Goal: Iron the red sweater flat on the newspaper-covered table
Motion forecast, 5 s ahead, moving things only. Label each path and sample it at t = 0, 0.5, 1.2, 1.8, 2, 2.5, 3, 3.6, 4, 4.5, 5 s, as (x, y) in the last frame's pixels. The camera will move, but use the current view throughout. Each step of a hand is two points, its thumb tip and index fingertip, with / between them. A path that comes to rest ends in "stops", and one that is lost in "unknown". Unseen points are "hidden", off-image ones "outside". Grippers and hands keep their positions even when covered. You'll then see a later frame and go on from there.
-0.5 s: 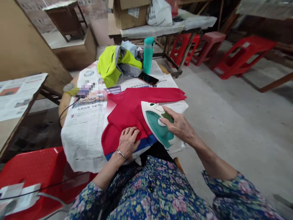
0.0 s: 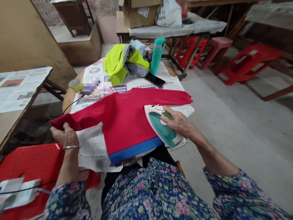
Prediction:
teal and white iron: (163, 125) (163, 124) (129, 125) (132, 152) (132, 129) (121, 108) (165, 102) (136, 133) (161, 138) (172, 114) (162, 109)
red sweater with blue hem: (130, 119) (123, 118) stops
right hand: (159, 117)/(155, 108) (160, 120)/(157, 109) (123, 125)/(123, 117) (139, 153)/(125, 148) (128, 131)/(123, 121) (111, 99)/(112, 100) (161, 92)/(161, 91) (132, 129)/(128, 115) (158, 133)/(155, 121) (169, 108)/(168, 99) (159, 98)/(158, 95)

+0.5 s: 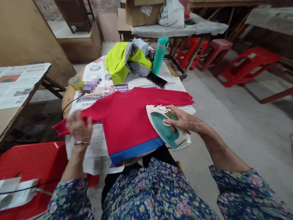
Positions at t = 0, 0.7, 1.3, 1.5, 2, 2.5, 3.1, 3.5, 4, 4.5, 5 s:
teal and white iron: (165, 125) (130, 125) (134, 153) (133, 129) (123, 108) (167, 103) (138, 133) (162, 139) (174, 115) (163, 109) (169, 122)
red sweater with blue hem: (130, 119) (130, 119) (130, 119) (130, 119) (130, 119) (130, 119) (130, 119) (130, 119) (130, 119) (130, 119) (141, 104)
right hand: (161, 121)/(158, 110) (124, 125)/(125, 117) (140, 153)/(126, 148) (130, 131)/(124, 121) (113, 98)/(113, 99) (163, 92)/(162, 92) (134, 129)/(129, 115) (160, 134)/(157, 121) (171, 108)/(170, 99) (161, 99)/(160, 95) (169, 118)/(167, 107)

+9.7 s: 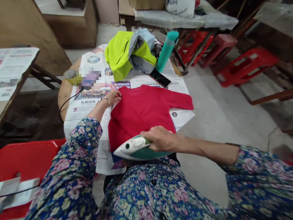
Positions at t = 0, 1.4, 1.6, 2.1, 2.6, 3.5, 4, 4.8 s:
teal and white iron: (141, 148) (158, 100) (164, 102) (162, 125) (155, 125) (170, 108) (186, 108) (164, 128)
red sweater with blue hem: (141, 114) (140, 118) (140, 118) (138, 122) (134, 115) (144, 111) stops
left hand: (120, 99)/(121, 98) (129, 132)/(134, 127) (129, 131)/(133, 127) (132, 104)/(129, 99) (117, 90)/(115, 87) (149, 117)/(147, 106) (148, 120)/(151, 111) (142, 115)/(144, 103)
right hand: (148, 144)/(145, 143) (151, 88)/(157, 89) (159, 93)/(164, 94) (161, 122)/(164, 120) (154, 125)/(156, 120) (169, 100)/(168, 94) (188, 97)/(186, 95) (164, 120)/(163, 111)

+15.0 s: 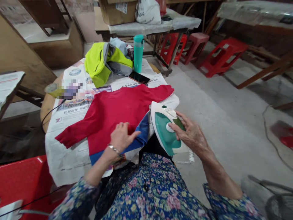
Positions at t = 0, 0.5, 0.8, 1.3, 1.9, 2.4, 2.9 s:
teal and white iron: (167, 129) (186, 112) (150, 118) (144, 114) (140, 119) (141, 117) (139, 112)
red sweater with blue hem: (119, 115) (124, 116) (123, 120) (115, 120) (107, 106) (115, 119) (118, 121)
left hand: (132, 128)/(126, 125) (156, 127)/(157, 123) (102, 115)/(100, 106) (85, 114)/(84, 101) (143, 90)/(144, 89) (127, 96)/(131, 94) (107, 110)/(101, 103)
right hand: (169, 123)/(169, 111) (183, 108)/(186, 91) (151, 113)/(150, 101) (139, 106)/(140, 97) (138, 112)/(135, 101) (136, 112)/(137, 104) (133, 105)/(135, 97)

